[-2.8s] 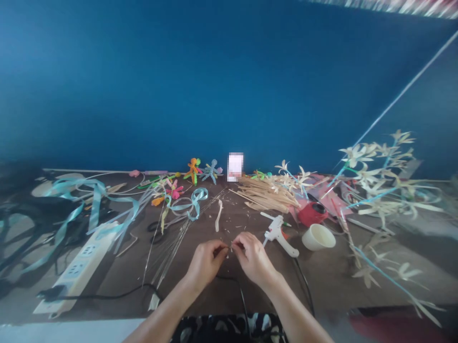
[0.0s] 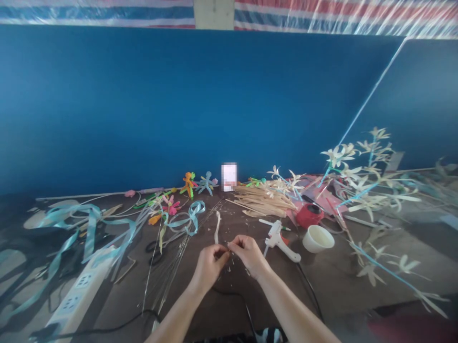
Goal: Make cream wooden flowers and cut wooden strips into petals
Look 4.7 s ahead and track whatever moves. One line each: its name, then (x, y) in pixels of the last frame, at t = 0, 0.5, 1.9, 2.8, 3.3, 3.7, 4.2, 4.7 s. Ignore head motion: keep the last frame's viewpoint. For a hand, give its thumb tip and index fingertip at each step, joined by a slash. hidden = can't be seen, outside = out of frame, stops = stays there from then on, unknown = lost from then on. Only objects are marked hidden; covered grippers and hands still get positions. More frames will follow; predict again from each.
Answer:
cream wooden strip: (217, 227) (217, 227) (225, 228) (217, 217) (235, 228) (222, 245) (218, 258) (218, 256)
thin wooden stick: hidden hidden hidden hidden (208, 234) (206, 244) (205, 245) (214, 231)
left hand: (230, 253)/(231, 257) (226, 248)/(227, 244) (222, 246)/(222, 247) (213, 241)/(213, 241) (225, 244)/(226, 249) (220, 257)/(222, 262) (212, 268)/(213, 277) (203, 273)/(203, 279)
right hand: (230, 244)/(233, 250) (234, 241)/(233, 244) (231, 212)/(232, 217) (250, 208)/(250, 207) (227, 241)/(232, 255) (224, 248)/(231, 270) (223, 250)/(232, 272) (231, 238)/(240, 257)

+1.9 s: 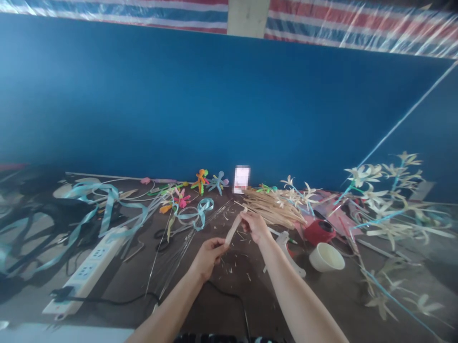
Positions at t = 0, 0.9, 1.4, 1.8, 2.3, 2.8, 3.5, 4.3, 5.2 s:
cream wooden strip: (233, 228) (227, 216) (244, 229) (230, 243) (228, 255) (227, 253) (221, 231) (231, 229) (222, 233)
thin wooden stick: hidden hidden (220, 230) (217, 238) (218, 239) (227, 228) (234, 199) (234, 205) (234, 205)
left hand: (229, 245)/(229, 246) (221, 238)/(220, 238) (233, 243)/(233, 248) (228, 254)/(229, 260) (221, 263)/(221, 272) (211, 266)/(210, 272) (214, 254)/(213, 251) (225, 249)/(225, 248) (222, 244)/(221, 249)
right hand: (242, 213)/(241, 219) (259, 213)/(259, 212) (236, 241)/(238, 255) (232, 246)/(237, 269) (233, 248)/(240, 271) (240, 238)/(248, 258) (242, 204)/(241, 206) (226, 239)/(227, 245) (230, 254)/(229, 260)

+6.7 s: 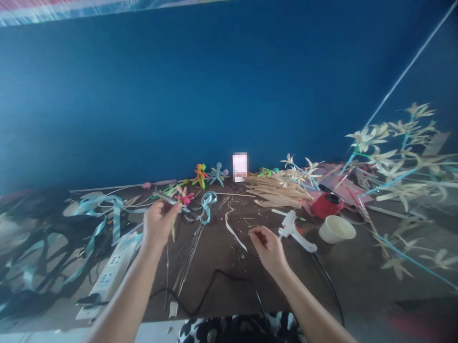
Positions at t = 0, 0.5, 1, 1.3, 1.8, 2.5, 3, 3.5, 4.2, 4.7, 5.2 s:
cream wooden strip: (233, 233) (233, 233) (229, 228) (236, 228) (227, 218) stops
black-handled scissors: (176, 205) (242, 256) (256, 255) (259, 249) (256, 257) (256, 266) stops
left hand: (183, 206)/(180, 206) (241, 246)/(241, 245) (236, 237)/(229, 239) (236, 243)/(231, 241) (231, 225)/(231, 228) (230, 224)/(231, 228) (231, 224)/(231, 228) (233, 224)/(233, 229) stops
right hand: (253, 234)/(250, 234) (247, 272)/(236, 274) (252, 266)/(249, 259) (256, 259)/(254, 254) (256, 261)/(255, 267) (258, 275)/(259, 282) (256, 277)/(262, 283) (258, 276)/(264, 283) stops

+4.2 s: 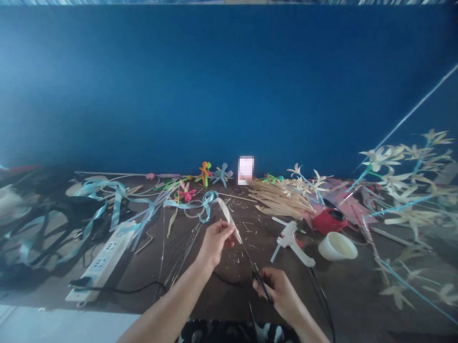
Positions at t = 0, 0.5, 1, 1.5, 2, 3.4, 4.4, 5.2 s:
black-handled scissors: (255, 271) (255, 272) (254, 271) (253, 271) (253, 270) (252, 269) (252, 270) (251, 258)
right hand: (253, 282)/(259, 289) (253, 282)/(260, 290) (252, 283)/(260, 290) (252, 279)/(261, 291) (251, 279)/(260, 290) (250, 277)/(259, 287) (249, 276)/(257, 285) (255, 267)/(259, 262)

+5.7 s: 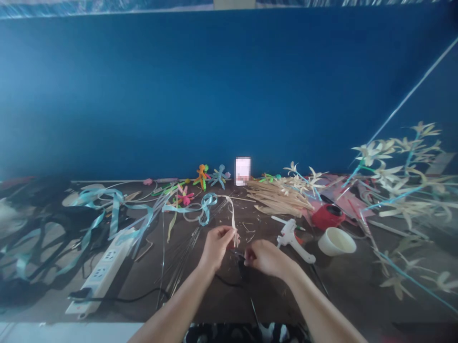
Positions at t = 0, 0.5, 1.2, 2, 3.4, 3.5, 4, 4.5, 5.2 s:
cream wooden strip: (233, 219) (245, 218) (245, 220) (243, 221) (249, 217) (248, 217) (249, 207) (251, 209) (250, 210)
left hand: (235, 230)/(239, 235) (243, 239)/(246, 244) (240, 237)/(241, 243) (242, 242)/(242, 246) (243, 244)/(241, 249) (244, 246)/(242, 250) (246, 229)/(244, 232) (245, 232)/(243, 235) (245, 235)/(245, 236)
right hand: (248, 262)/(248, 260) (244, 227)/(244, 233) (246, 225)/(244, 232) (244, 227)/(242, 234) (247, 227)/(246, 231) (248, 227)/(246, 231) (249, 214)/(246, 214) (247, 218)/(246, 218) (247, 220)/(246, 222)

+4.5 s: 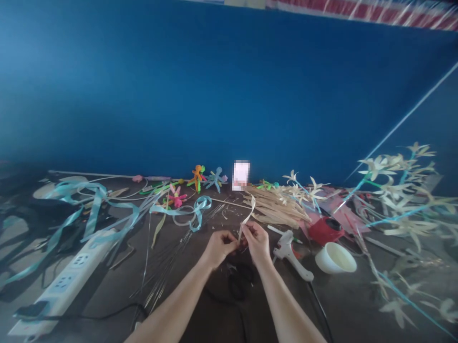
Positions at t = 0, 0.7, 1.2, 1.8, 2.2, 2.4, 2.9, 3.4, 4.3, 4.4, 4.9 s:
left hand: (241, 243)/(238, 246) (241, 245)/(240, 247) (239, 241)/(238, 242) (237, 240)/(235, 241) (238, 237)/(234, 238) (237, 237)/(234, 239) (239, 240)/(237, 236) (239, 238)/(238, 238) (239, 239)/(239, 236) (237, 236)/(239, 236) (239, 239)/(237, 240)

